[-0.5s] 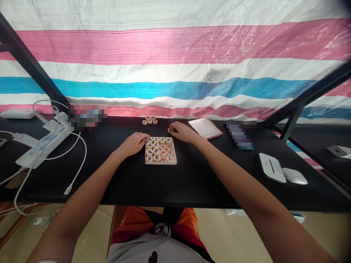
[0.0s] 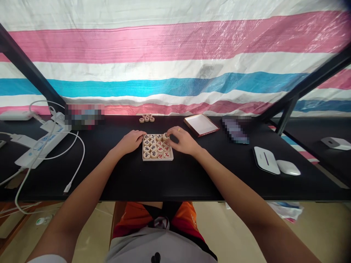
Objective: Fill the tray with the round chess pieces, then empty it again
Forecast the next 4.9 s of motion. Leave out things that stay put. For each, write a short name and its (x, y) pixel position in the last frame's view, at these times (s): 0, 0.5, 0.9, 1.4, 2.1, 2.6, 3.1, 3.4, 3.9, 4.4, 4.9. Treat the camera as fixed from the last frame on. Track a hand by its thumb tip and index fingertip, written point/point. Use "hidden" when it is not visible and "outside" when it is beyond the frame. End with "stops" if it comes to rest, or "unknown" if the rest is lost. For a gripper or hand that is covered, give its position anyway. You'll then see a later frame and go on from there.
round wooden chess piece: (166, 137) (161, 143) stops
round wooden chess piece: (152, 119) (152, 119) (152, 119) (152, 119) (152, 119) (151, 119) (169, 128) (167, 137) (166, 142) stops
right hand: (168, 140)/(166, 138) (161, 146)/(159, 145) (161, 145)/(159, 143) (165, 136)/(161, 133) (172, 130)/(165, 128) (160, 124)/(150, 120) (168, 129)/(169, 130) (169, 138)/(169, 137) (164, 144)/(163, 143) (164, 145)/(161, 137) (164, 144)/(161, 137)

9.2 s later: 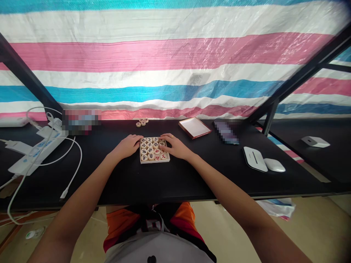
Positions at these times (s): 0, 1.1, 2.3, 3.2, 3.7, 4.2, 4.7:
round wooden chess piece: (146, 121) (140, 120) (161, 133) (158, 153) stops
round wooden chess piece: (143, 123) (138, 124) (157, 135) stops
right hand: (160, 147)/(157, 140) (136, 125)/(137, 118) (164, 132)/(157, 132) (159, 159)/(160, 156) (158, 156)/(158, 153) (163, 145)/(161, 145) (159, 145)/(154, 139)

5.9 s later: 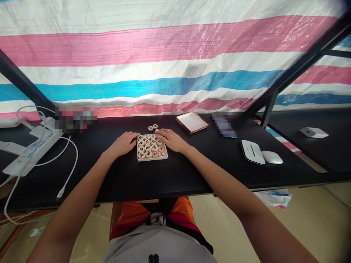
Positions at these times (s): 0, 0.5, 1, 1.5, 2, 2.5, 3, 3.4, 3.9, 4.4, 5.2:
round wooden chess piece: (157, 131) (157, 133) (157, 131) (156, 131) (157, 129) (155, 130) (156, 130) (156, 131) (150, 131) (146, 131) (153, 130)
right hand: (159, 137)/(154, 133) (159, 135)/(155, 131) (163, 133)/(160, 126) (167, 135)/(158, 128) (166, 135)/(156, 132) (167, 135)/(157, 132) (162, 136)/(154, 129) (163, 136)/(155, 129) (163, 136)/(156, 133) (164, 136)/(156, 133) (153, 131)/(151, 128)

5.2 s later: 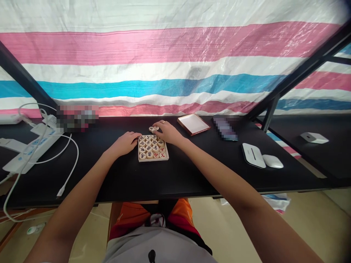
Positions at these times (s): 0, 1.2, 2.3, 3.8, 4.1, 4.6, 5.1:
round wooden chess piece: (155, 130) (164, 149) (163, 146) stops
round wooden chess piece: (157, 127) (157, 127) (157, 127) (162, 153) stops
left hand: (137, 140)/(142, 136) (138, 140)/(142, 136) (138, 140)/(142, 136) (138, 141)/(142, 135) (138, 141)/(142, 136) (134, 140)/(141, 135) (135, 130)/(147, 124)
right hand: (154, 131)/(152, 128) (160, 152)/(161, 151) (167, 135)/(161, 130) (159, 157)/(160, 156) (157, 155)/(161, 154) (165, 136)/(163, 137) (164, 140)/(162, 135)

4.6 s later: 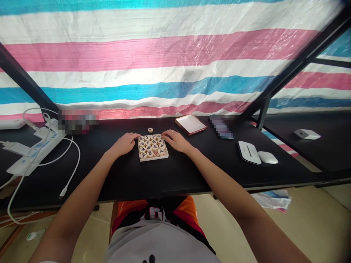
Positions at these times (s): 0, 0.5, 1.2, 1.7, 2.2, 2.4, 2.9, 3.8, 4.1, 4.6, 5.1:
round wooden chess piece: (150, 130) (150, 130) (151, 129) (133, 135) (131, 137) (130, 135) (156, 150) (157, 152) (157, 153) hidden hidden
printed cardboard box lid: (191, 125) (191, 125) (191, 125) (191, 125) (191, 125) (191, 125) (191, 125) (191, 124) (182, 116) (157, 130) (155, 143)
left hand: (134, 141)/(141, 136) (135, 131)/(146, 125) (141, 129)/(151, 127) (126, 137)/(132, 133) (133, 139)/(130, 137) (131, 137)/(129, 135) (157, 154)/(158, 149) (156, 153)/(159, 146) (143, 139)/(145, 138) (142, 134)/(141, 124) (145, 142)/(141, 131)
right hand: (163, 136)/(161, 137) (162, 140)/(160, 135) (162, 150)/(156, 138) (161, 147)/(156, 137) (162, 152)/(156, 138) (162, 152)/(156, 137) (162, 152)/(156, 137) (182, 132)/(182, 127) (181, 125)/(181, 123) (173, 135)/(167, 128) (167, 137)/(163, 129)

